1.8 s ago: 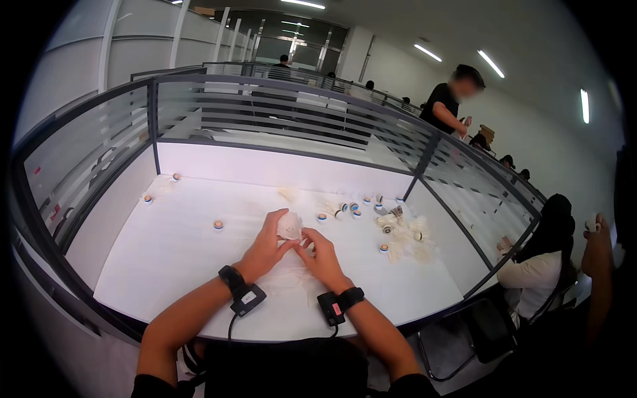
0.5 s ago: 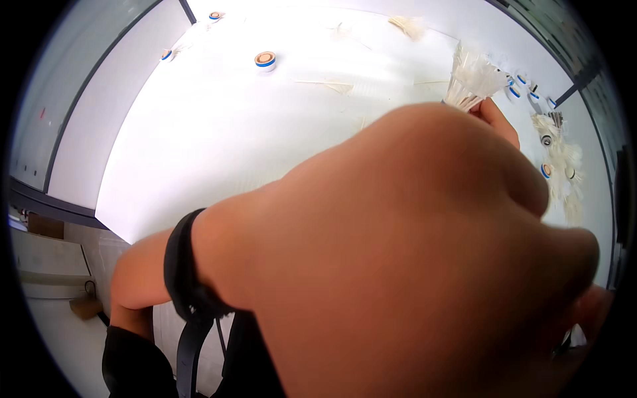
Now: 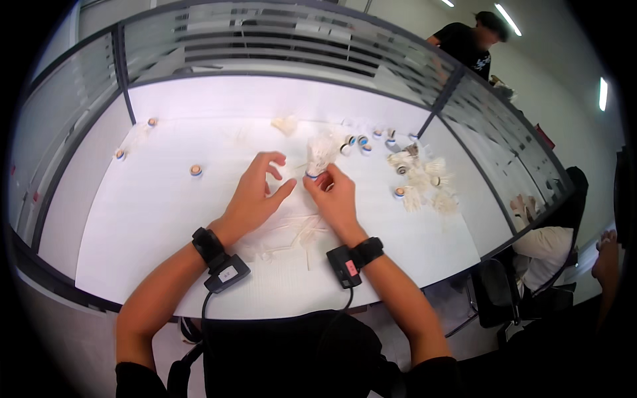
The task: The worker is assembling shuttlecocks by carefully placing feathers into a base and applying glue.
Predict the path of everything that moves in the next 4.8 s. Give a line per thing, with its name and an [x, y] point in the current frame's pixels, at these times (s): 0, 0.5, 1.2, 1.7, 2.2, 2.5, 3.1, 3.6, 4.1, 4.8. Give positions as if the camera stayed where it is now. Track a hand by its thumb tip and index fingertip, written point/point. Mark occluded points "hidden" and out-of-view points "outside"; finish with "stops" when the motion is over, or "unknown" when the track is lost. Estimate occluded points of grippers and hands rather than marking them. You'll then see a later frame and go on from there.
white feather shuttlecock: [318, 159] [299, 175] [289, 168] [290, 169] [294, 171] [295, 173] [300, 174] stops
single white feather: hidden hidden hidden hidden [312, 174] [316, 165] [330, 165] [331, 163] [325, 166] [320, 173]
left hand: [290, 182]/[285, 160] [296, 186]/[295, 168] [289, 181]/[284, 169] [289, 182]/[286, 169] [293, 186]/[290, 176] [293, 188]/[289, 174] stops
right hand: [305, 180]/[316, 175] [293, 188]/[301, 178] [298, 185]/[304, 169] [306, 180]/[304, 173] [311, 177]/[311, 167] [319, 168]/[320, 158] [333, 162]/[328, 150] [329, 164]/[325, 151] [324, 169]/[320, 156] [316, 174]/[315, 171]

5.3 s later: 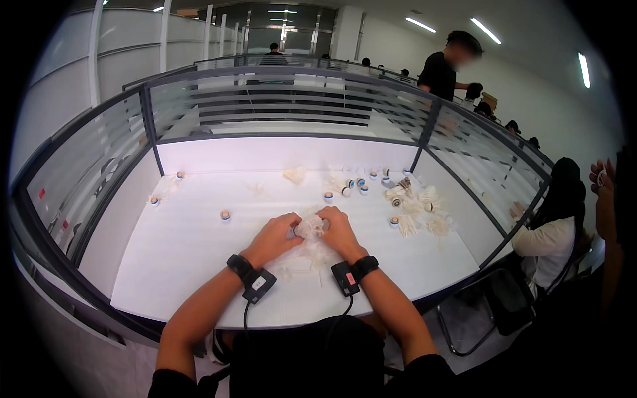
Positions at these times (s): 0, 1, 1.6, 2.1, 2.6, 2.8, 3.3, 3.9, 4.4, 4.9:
white feather shuttlecock: [310, 228] [294, 206] [297, 208] [298, 210] [300, 217] [300, 217] [301, 217] [302, 217] [296, 212] [291, 211]
single white feather: [320, 214] [313, 214] [312, 219] [310, 219] [313, 219] [313, 218] [318, 213] [318, 214] [313, 215] [306, 216]
left hand: [303, 239]/[300, 225] [297, 217]/[286, 211] [300, 218]/[285, 216] [298, 222]/[290, 212] [301, 228]/[292, 217] [302, 229]/[293, 218] [300, 229]/[293, 217] [301, 228]/[291, 219] [300, 225]/[286, 213] [298, 223]/[282, 210]
right hand: [316, 225]/[316, 217] [318, 219]/[320, 216] [312, 220]/[316, 219] [309, 222]/[313, 217] [312, 220]/[314, 214] [316, 218]/[315, 211] [317, 212]/[322, 208] [315, 212]/[319, 211] [313, 212]/[313, 206] [309, 216]/[306, 209]

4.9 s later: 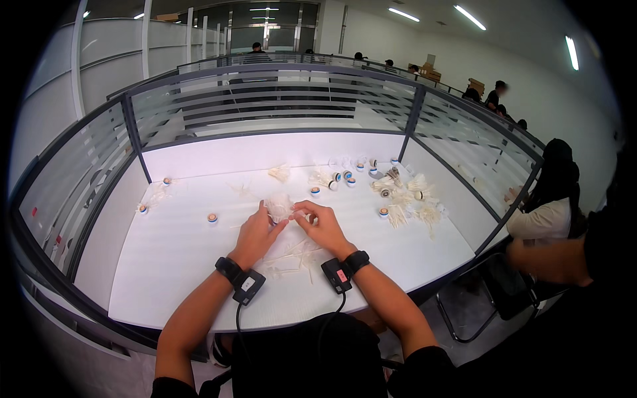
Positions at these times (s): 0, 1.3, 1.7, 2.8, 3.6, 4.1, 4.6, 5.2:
white feather shuttlecock: [279, 209] [263, 199] [263, 199] [279, 206] [277, 205] [282, 209] [278, 207] [276, 210]
left hand: [286, 221]/[269, 209] [272, 210]/[253, 197] [273, 210]/[255, 198] [285, 217]/[271, 209] [285, 217]/[268, 210] [287, 223]/[268, 208] stops
right hand: [296, 213]/[293, 206] [298, 213]/[293, 209] [295, 217]/[292, 212] [290, 220]/[288, 213] stops

